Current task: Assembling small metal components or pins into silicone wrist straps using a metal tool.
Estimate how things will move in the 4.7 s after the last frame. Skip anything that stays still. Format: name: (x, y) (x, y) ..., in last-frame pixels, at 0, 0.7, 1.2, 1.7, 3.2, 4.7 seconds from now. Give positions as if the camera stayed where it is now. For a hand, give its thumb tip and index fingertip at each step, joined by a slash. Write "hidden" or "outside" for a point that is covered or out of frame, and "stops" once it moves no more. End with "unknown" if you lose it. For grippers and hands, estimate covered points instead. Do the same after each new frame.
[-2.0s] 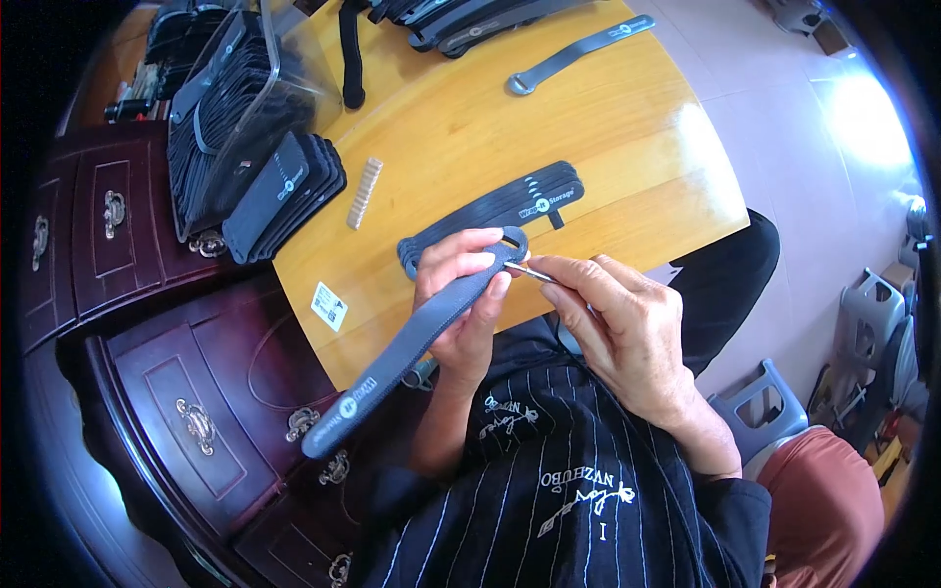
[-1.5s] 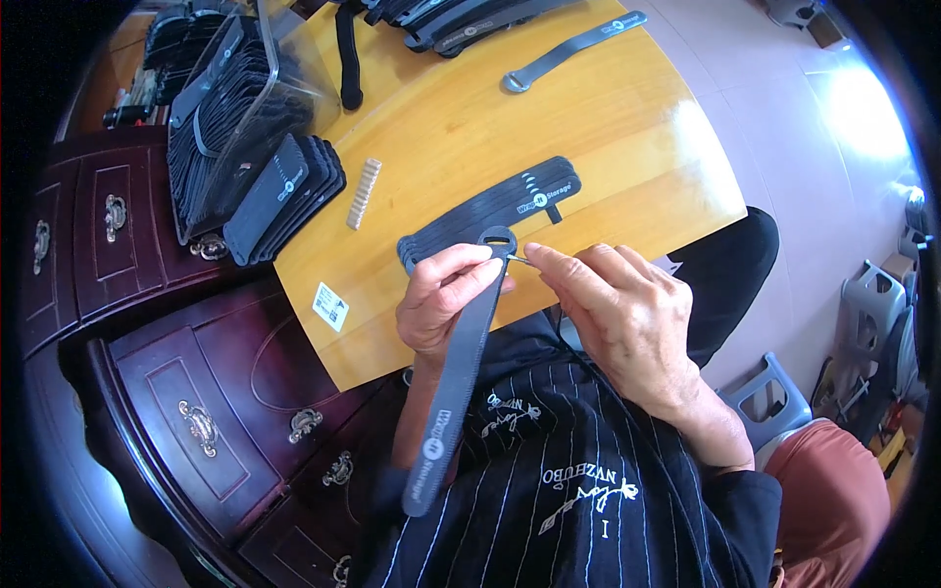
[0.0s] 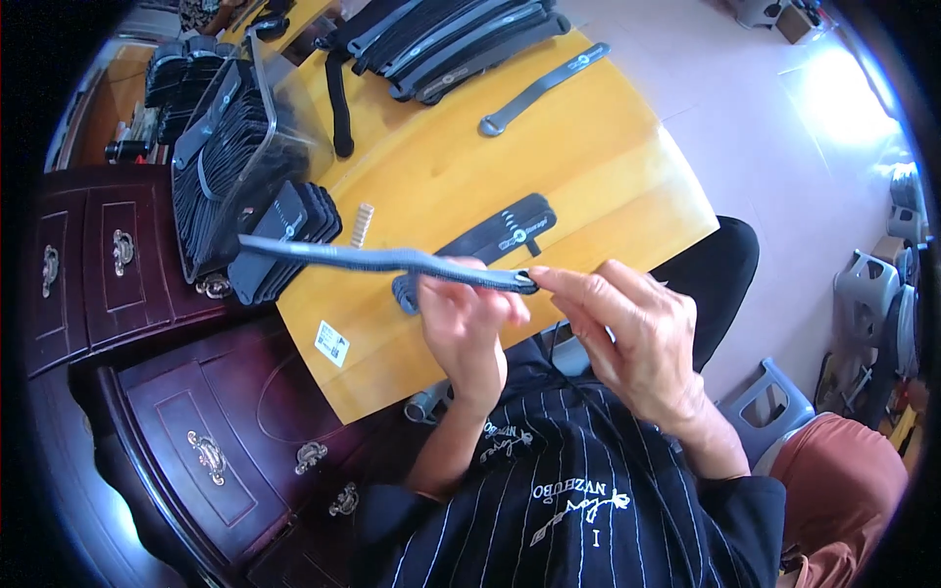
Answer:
small metal pick with purple handle: (535, 279) (551, 294) (600, 293) (607, 288) (531, 126) (525, 286)
gray strap with logo: (390, 260) (411, 272) (382, 281) (453, 267) (603, 104) (584, 115)
gray strap with logo: hidden hidden hidden hidden (354, 256) (392, 346)
left hand: (508, 303)/(491, 300) (539, 319)/(551, 321) (469, 345)/(496, 337) (550, 381)/(556, 396) (386, 335)/(418, 320) (483, 291)/(463, 275)
right hand: (570, 308)/(550, 273) (577, 311)/(564, 278) (567, 349)/(555, 279) (563, 325)/(567, 315) (530, 132)/(551, 132) (543, 308)/(531, 274)

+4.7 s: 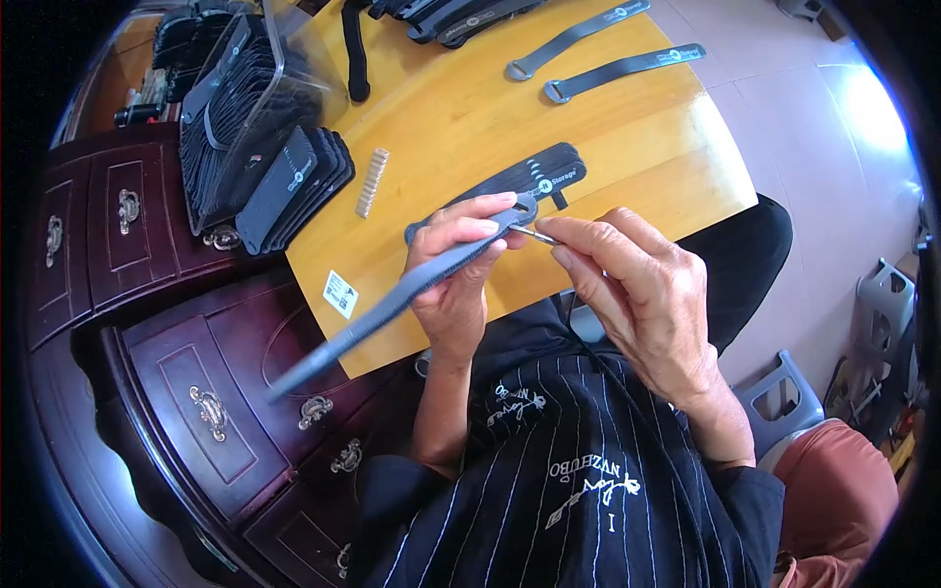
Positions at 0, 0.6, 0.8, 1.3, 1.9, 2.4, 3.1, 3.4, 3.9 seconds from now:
small metal pick with purple handle: (550, 241) (543, 244) (532, 235) (533, 223) (538, 226) (541, 265) (566, 264) (575, 271) (525, 228)
gray strap with logo: (400, 298) (421, 347) (496, 360) (536, 330) (548, 327) (350, 313) (381, 255) (374, 255) (401, 234)
left hand: (503, 244)/(482, 224) (494, 251)/(490, 238) (498, 260)/(503, 242) (504, 260)/(518, 239) (517, 282)/(532, 263) (477, 285)/(476, 279) (561, 264)/(566, 259) (560, 272)/(569, 275) (533, 286)/(542, 324)
right hand: (568, 267)/(558, 229) (566, 274)/(552, 231) (568, 256)/(552, 225) (554, 240)/(546, 219) (558, 244)/(549, 217) (557, 284)/(528, 245) (600, 306)/(583, 252) (595, 286)/(576, 254) (571, 242)/(549, 207)

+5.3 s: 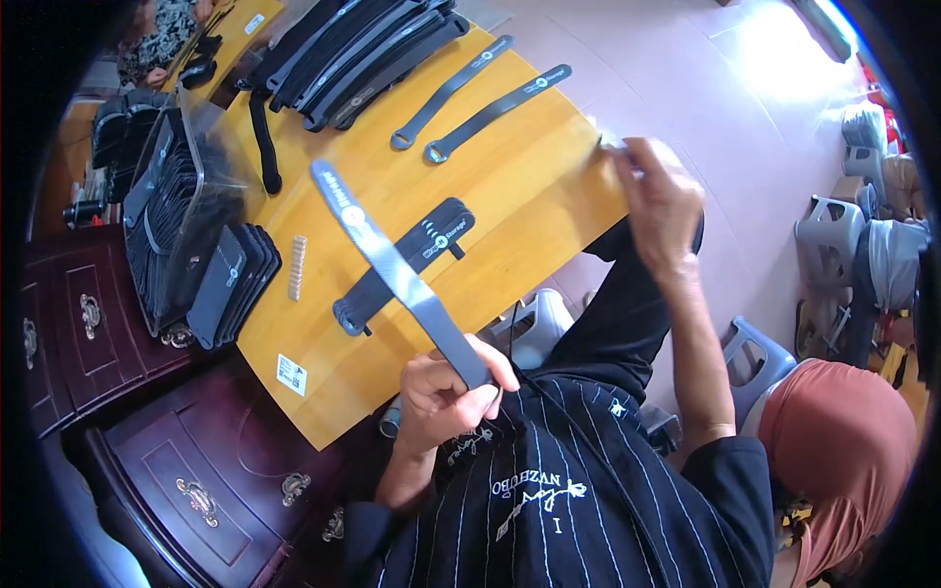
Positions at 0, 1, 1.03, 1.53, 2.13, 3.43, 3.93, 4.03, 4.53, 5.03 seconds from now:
small metal pick with purple handle: (626, 156) (526, 218) (527, 233) (455, 315) (454, 310) (454, 300) (437, 303) (442, 307) (434, 304) (424, 284)
gray strap with logo: (603, 141) (557, 151) stops
gray strap with logo: (400, 276) (320, 315) (323, 314) (332, 351) (340, 362) (349, 374) (435, 405) (435, 405) (455, 394) (462, 389)
left hand: (490, 394)/(476, 411) (383, 317)/(378, 280) (379, 317)/(376, 281) (409, 309)/(400, 293) (411, 313)/(404, 295) (414, 310)/(407, 293) (420, 328)/(421, 313) (420, 332)/(416, 318) (412, 335)/(418, 317) (421, 333)/(434, 314)
right hand: (623, 154)/(632, 150) (506, 218)/(519, 201) (509, 231)/(514, 217) (472, 327)/(457, 303) (475, 326)/(464, 299) (482, 312)/(466, 293) (469, 313)/(453, 295) (464, 320)/(455, 303) (454, 318)/(441, 299) (454, 295)/(444, 275)

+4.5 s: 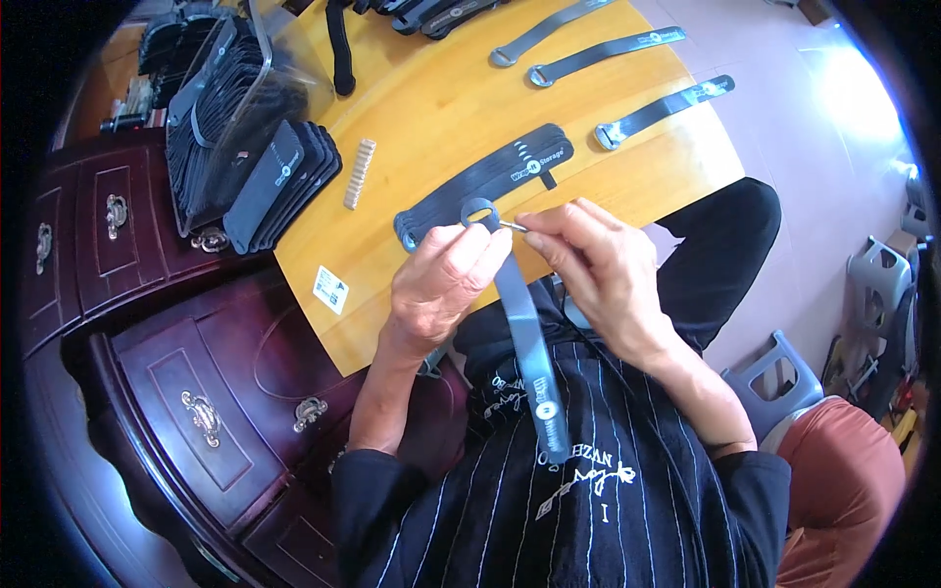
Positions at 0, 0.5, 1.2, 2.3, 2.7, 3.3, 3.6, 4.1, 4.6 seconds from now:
small metal pick with purple handle: (520, 229) (513, 204) (519, 222) (561, 274) (849, 150) (791, 169) (688, 165) (634, 168) (592, 291)
gray strap with logo: (526, 332) (536, 330) (377, 222) (371, 239) (782, 229) (761, 125) (744, 141) (708, 141) (683, 131)
gray strap with logo: hidden hidden hidden hidden (693, 378) (628, 340) (637, 316) (611, 343) (571, 349)
left hand: (488, 259)/(504, 237) (499, 259)/(523, 237) (502, 243)/(500, 234) (515, 310)/(530, 331) (642, 435)/(601, 420) (602, 422)/(574, 415) (570, 392)/(552, 386) (519, 373)/(519, 357) (485, 351)/(490, 336)
right hand: (539, 249)/(530, 225) (544, 223)/(538, 200) (560, 252)/(539, 213) (520, 347)/(490, 274) (830, 150)/(822, 150) (789, 159)/(797, 167) (682, 167)/(698, 163) (624, 174)/(649, 168) (586, 335)/(577, 294)

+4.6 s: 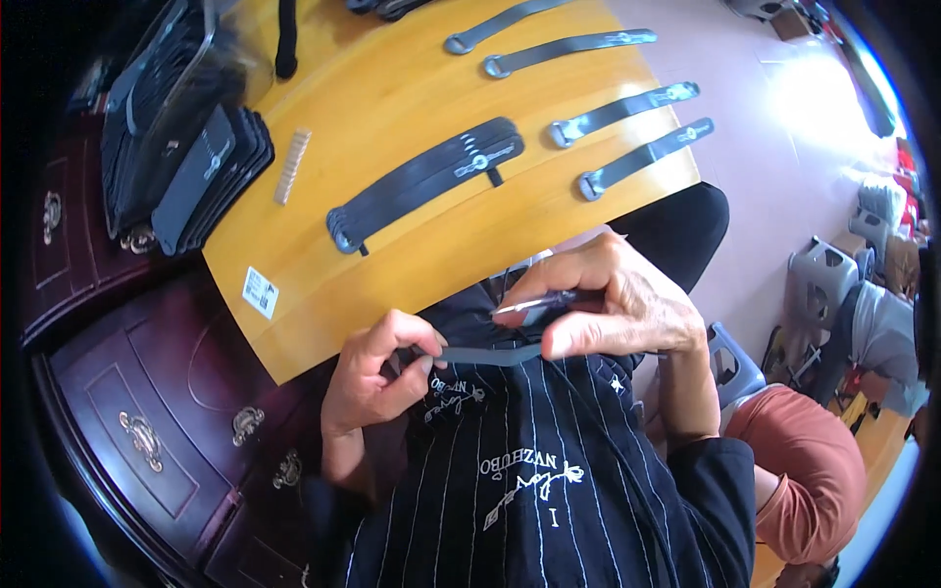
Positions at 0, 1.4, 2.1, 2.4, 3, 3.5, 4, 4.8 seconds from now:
small metal pick with purple handle: (541, 301) (587, 160) (579, 149) (576, 147) (556, 150) (550, 146) (548, 148) (559, 144)
gray strap with logo: (515, 356) (440, 216) (437, 207) stops
left hand: (424, 361)/(429, 345) (352, 260)/(344, 245) (354, 251)/(343, 245) (352, 250)/(344, 244) (344, 256)/(336, 252) (347, 252)/(339, 250) (345, 256)/(337, 253) (348, 245)/(342, 250)
right hand: (538, 350)/(523, 302) (550, 175)/(566, 174) (545, 161)/(564, 162) (544, 157)/(562, 156) (525, 166)/(552, 162) (524, 155)/(552, 157) (522, 156)/(548, 156) (527, 150)/(544, 150)

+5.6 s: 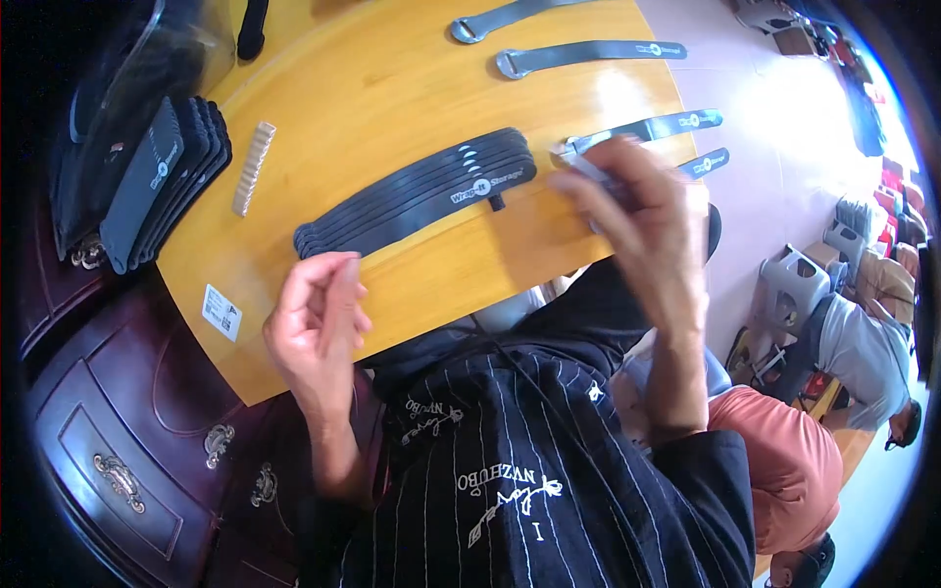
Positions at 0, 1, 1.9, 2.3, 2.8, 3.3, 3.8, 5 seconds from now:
small metal pick with purple handle: (600, 179) (711, 208) (610, 191) (606, 176) (604, 168) (581, 168) (575, 161) (514, 160)
gray strap with logo: (647, 129) (546, 269) (427, 239) (425, 232) (425, 227) (417, 230) (422, 225) (410, 226)
left hand: (353, 261)/(352, 258) (414, 317)/(399, 311) (327, 282)/(316, 273) (326, 277)/(314, 272) (326, 273)/(318, 273) (317, 276)/(309, 280) (321, 274)/(311, 279) (318, 260)/(324, 262)
right hand: (563, 178)/(586, 170) (672, 214)/(680, 203) (565, 209)/(580, 202) (560, 195)/(575, 188) (559, 187)/(573, 183) (530, 194)/(556, 189) (525, 183)/(551, 180) (487, 177)/(520, 169)

